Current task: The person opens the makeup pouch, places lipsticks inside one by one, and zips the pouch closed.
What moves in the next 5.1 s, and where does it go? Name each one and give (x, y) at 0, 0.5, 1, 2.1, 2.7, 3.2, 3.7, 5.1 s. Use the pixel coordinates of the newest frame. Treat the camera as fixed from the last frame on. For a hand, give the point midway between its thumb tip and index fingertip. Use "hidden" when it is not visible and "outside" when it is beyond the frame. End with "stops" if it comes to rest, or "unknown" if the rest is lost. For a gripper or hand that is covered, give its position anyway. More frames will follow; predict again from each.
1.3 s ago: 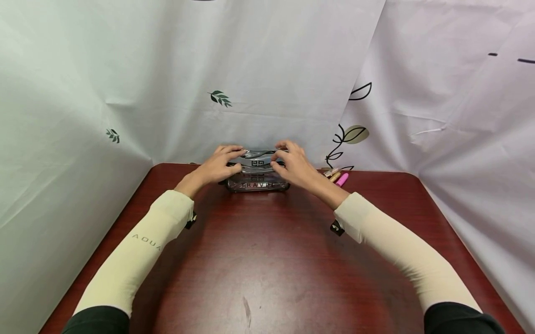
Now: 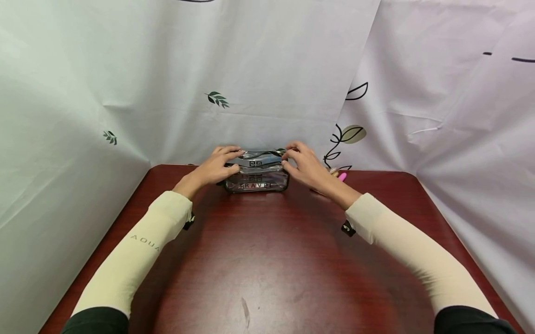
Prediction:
shiny rose-gold lipstick: (318, 193) (318, 193) hidden hidden (316, 188) (316, 188) (316, 188) (310, 181)
right hand: (279, 161) (286, 165) (291, 173) (309, 185) (314, 189) (314, 190) (316, 191) (310, 184)

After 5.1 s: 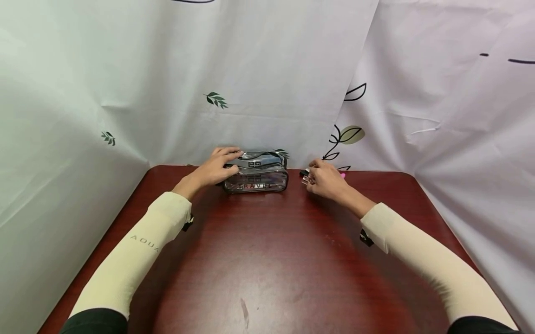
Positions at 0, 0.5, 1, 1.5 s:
shiny rose-gold lipstick: (308, 181) (305, 174) (300, 167) (291, 157)
right hand: (308, 184) (302, 176) (297, 168) (288, 160)

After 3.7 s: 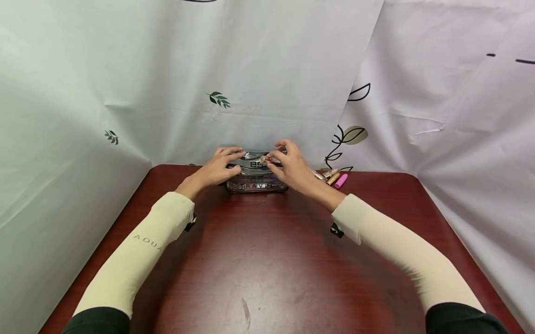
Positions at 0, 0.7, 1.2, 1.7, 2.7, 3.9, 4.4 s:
shiny rose-gold lipstick: (267, 160) (266, 160) (257, 179) stops
right hand: (262, 161) (263, 162) (263, 161) (263, 162) (272, 164) (298, 168) (310, 175)

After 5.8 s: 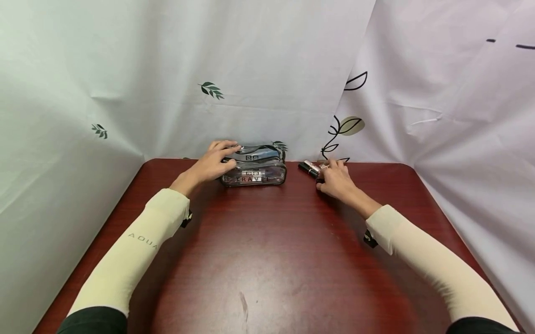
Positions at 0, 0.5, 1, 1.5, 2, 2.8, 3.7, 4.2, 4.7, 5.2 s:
black lipstick: (320, 181) (316, 181) (312, 176) (304, 167) (297, 155) (282, 147) (275, 152) (271, 158) (264, 178) (264, 178)
right hand: (319, 184) (317, 181) (311, 174) (305, 162) (297, 150) (281, 142) (271, 152) (268, 154) stops

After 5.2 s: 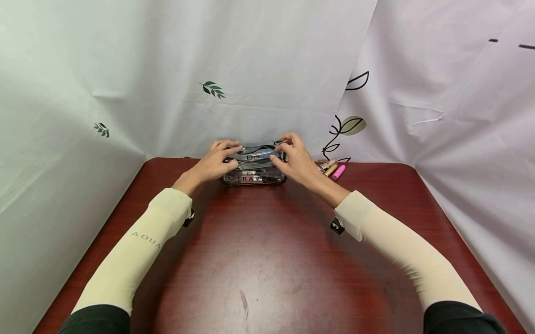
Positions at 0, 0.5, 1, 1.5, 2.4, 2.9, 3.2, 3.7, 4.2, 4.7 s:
right hand: (269, 155) (273, 155) (277, 154) (284, 155) (295, 161) (300, 163) (306, 164) (315, 169) (321, 174) (328, 177)

